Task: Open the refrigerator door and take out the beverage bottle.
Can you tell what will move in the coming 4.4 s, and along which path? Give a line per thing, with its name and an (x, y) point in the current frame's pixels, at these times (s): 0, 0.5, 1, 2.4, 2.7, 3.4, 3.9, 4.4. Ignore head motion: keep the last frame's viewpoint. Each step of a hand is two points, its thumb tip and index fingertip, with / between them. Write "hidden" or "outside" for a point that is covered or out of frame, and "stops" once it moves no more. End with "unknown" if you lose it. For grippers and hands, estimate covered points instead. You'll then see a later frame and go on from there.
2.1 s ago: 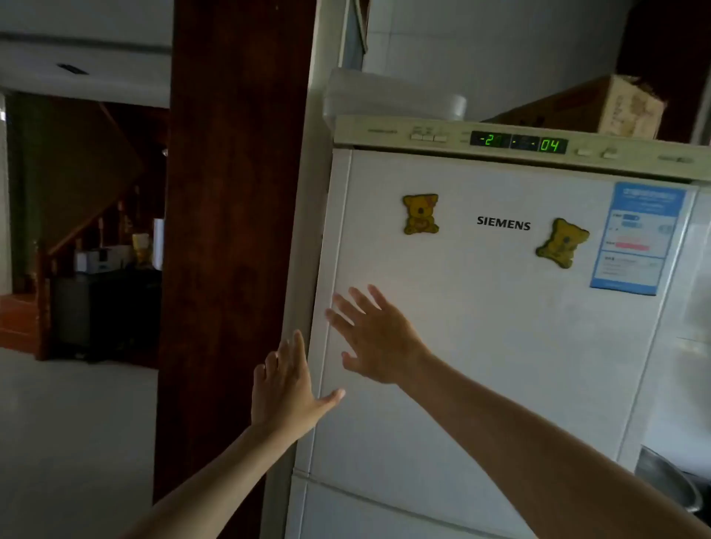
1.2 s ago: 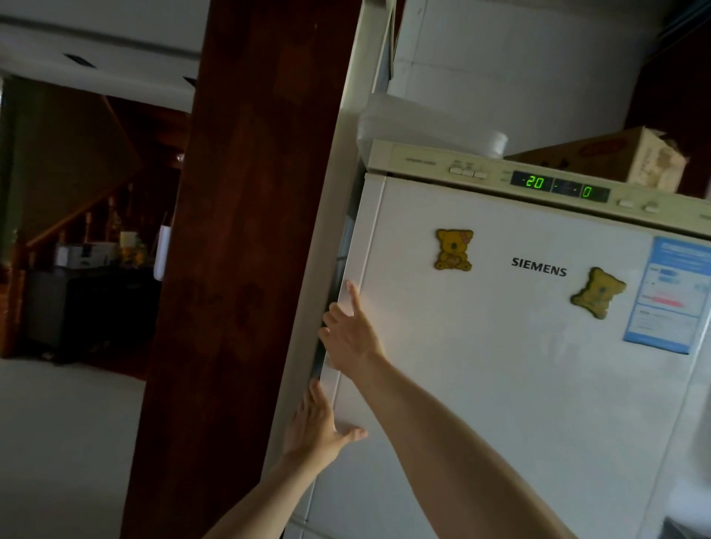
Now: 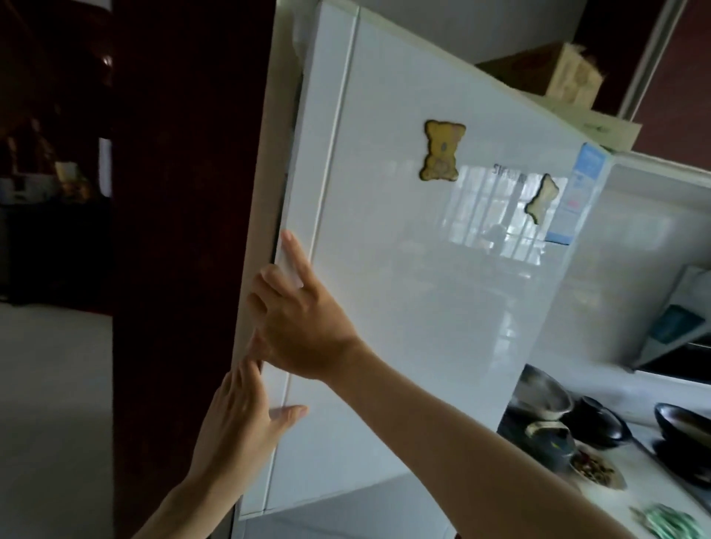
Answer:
white upper refrigerator door: (417, 278) (553, 339) outside outside outside outside (710, 364) (453, 307)
small clear beverage bottle: hidden hidden (693, 532) outside hidden hidden outside (571, 395)
white bottle cap: hidden hidden (700, 478) hidden hidden hidden outside (527, 335)

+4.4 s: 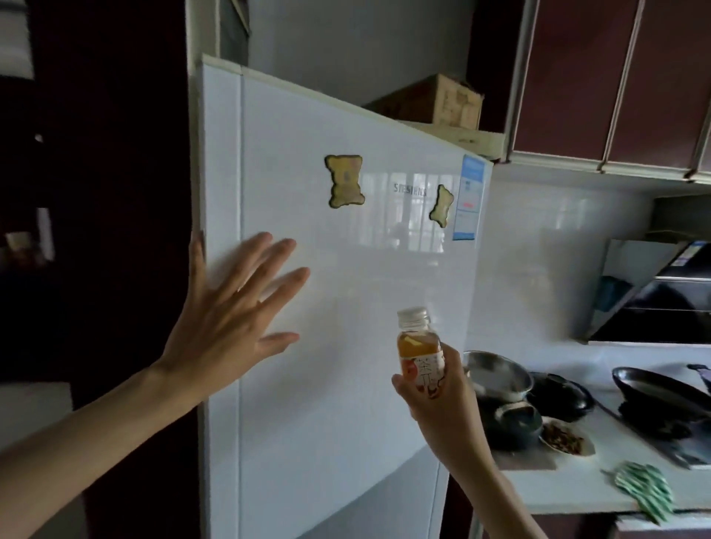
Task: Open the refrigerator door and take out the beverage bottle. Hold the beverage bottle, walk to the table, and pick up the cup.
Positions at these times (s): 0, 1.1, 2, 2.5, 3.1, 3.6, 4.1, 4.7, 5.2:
white upper refrigerator door: (344, 306) outside stops
small clear beverage bottle: (421, 356) (462, 352) outside outside hidden hidden hidden outside outside
white bottle cap: (413, 318) (465, 327) outside outside hidden hidden hidden outside outside
left hand: (291, 336)/(296, 268) (349, 329)/(336, 278) outside outside unknown
right hand: (395, 379)/(422, 347) (455, 377)/(480, 355) unknown

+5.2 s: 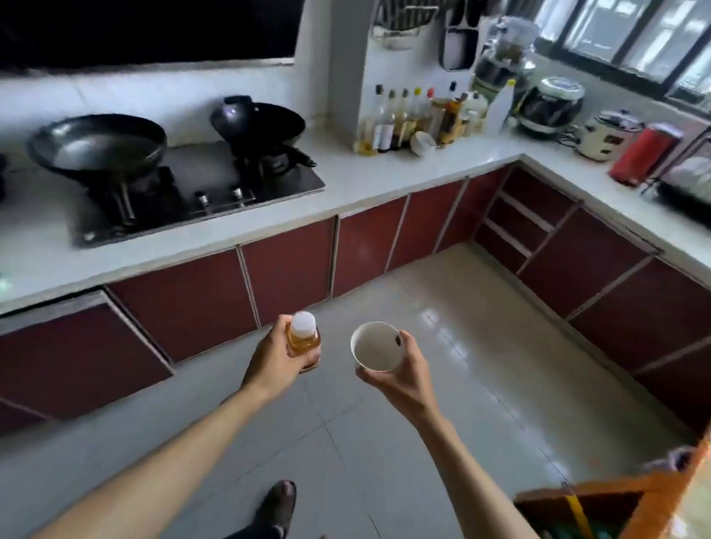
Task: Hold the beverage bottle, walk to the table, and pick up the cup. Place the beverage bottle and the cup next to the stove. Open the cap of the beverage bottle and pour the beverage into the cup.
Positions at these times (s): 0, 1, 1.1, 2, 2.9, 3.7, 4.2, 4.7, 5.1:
small clear beverage bottle: (303, 345) outside outside outside outside hidden hidden hidden hidden
white bottle cap: (303, 322) outside outside outside outside hidden hidden hidden hidden
white cup with handle: (378, 348) outside outside outside outside outside stops
left hand: (322, 356)/(303, 330) outside outside outside outside outside outside outside outside
right hand: (356, 372)/(388, 336) outside outside outside outside outside outside outside outside

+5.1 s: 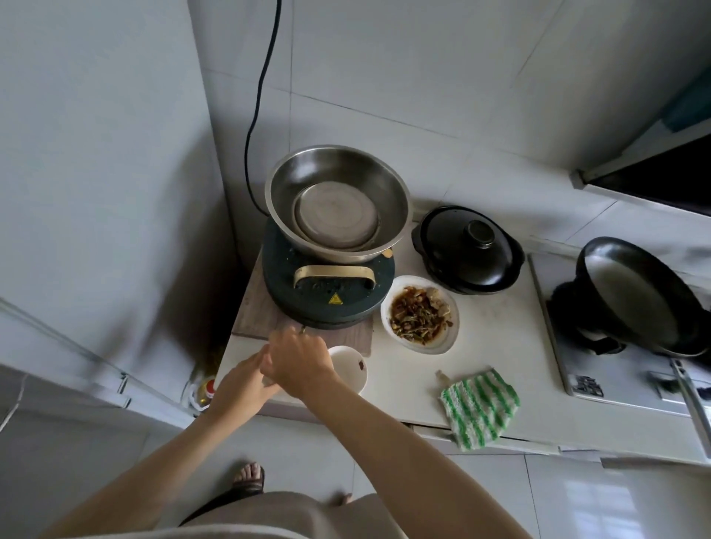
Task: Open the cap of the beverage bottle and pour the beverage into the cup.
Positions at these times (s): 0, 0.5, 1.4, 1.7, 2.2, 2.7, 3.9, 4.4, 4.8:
small clear beverage bottle: hidden (281, 365) (281, 365) (285, 364) (290, 364) (298, 361) (305, 353) (303, 354) (294, 368)
white bottle cap: hidden (344, 319) (398, 389) stops
left hand: (280, 369)/(270, 366) (297, 383)/(284, 356) (297, 388)/(281, 354) (299, 385)/(293, 360) (296, 387)/(298, 347) (294, 379)/(306, 344) (281, 370)/(305, 337) (275, 370)/(301, 336) (290, 385)/(301, 346)
right hand: (270, 357)/(283, 344) (338, 321)/(346, 315) (384, 393)/(401, 375) (336, 400)/(374, 350) (322, 396)/(357, 348) stops

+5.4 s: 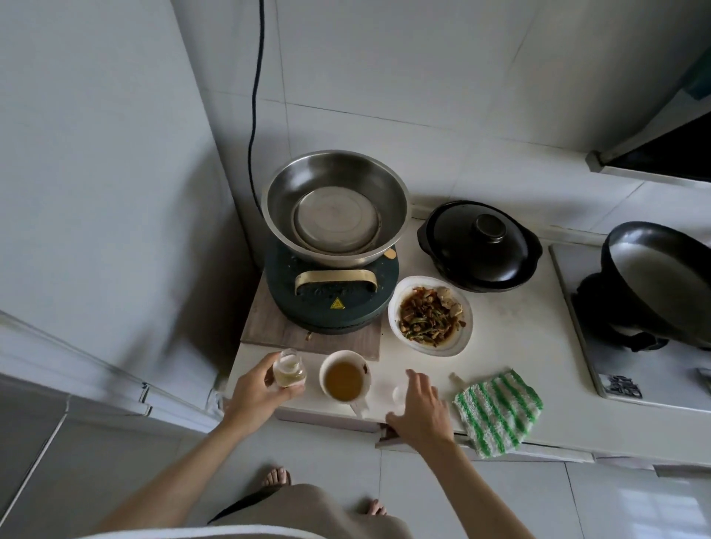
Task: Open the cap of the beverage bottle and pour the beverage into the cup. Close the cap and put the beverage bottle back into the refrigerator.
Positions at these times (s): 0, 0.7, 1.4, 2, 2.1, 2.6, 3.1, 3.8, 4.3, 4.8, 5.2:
small clear beverage bottle: (288, 371) (283, 375) (280, 378) (277, 375) (276, 375) hidden hidden outside outside hidden hidden
white bottle cap: (400, 393) (368, 346) (280, 364) hidden hidden hidden hidden (104, 530) outside hidden hidden
left hand: (306, 392)/(294, 363) (299, 394)/(288, 366) (298, 391)/(285, 359) (294, 388)/(283, 357) (295, 387)/(284, 357) (287, 374)/(285, 366) (289, 390)/(281, 372) outside outside unknown
right hand: (386, 414)/(408, 370) (360, 351)/(371, 350) (272, 377)/(279, 350) (273, 363)/(279, 350) (273, 362)/(277, 350) (255, 365)/(275, 346) (261, 379)/(272, 347) (218, 527)/(233, 492) outside unknown

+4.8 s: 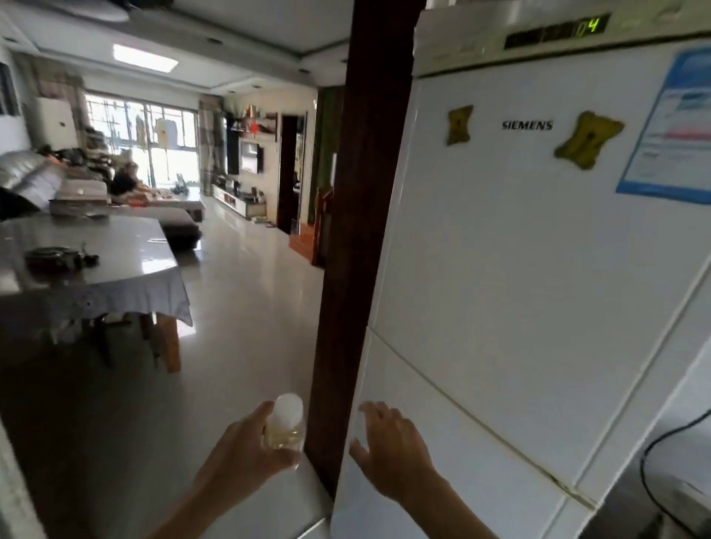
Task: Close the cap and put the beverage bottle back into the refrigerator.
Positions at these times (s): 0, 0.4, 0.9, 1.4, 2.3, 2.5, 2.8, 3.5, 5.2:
white upper refrigerator door: (517, 256) (517, 256) (517, 256) (517, 256) (517, 256) (517, 256) (520, 247) (537, 234) (681, 508)
small clear beverage bottle: (284, 431) (312, 288) (341, 228) (363, 229) (380, 235) (382, 235) (374, 229) (380, 227) hidden
white bottle cap: (288, 408) (310, 263) (343, 206) (369, 210) (391, 217) (393, 217) (384, 213) (392, 210) hidden
left hand: (301, 461)/(291, 422) (321, 303)/(317, 285) (346, 236)/(346, 221) (366, 234)/(372, 223) (381, 238)/(390, 231) (381, 237)/(393, 229) (375, 232)/(384, 222) (378, 232)/(394, 217) unknown
right hand: (348, 437)/(358, 403) (364, 267)/(373, 241) (373, 210)/(374, 184) (384, 213)/(397, 204) (377, 229)/(396, 222) (379, 229)/(393, 224) (380, 229)/(389, 222) (384, 234)/(390, 226) (308, 231)/(238, 109)

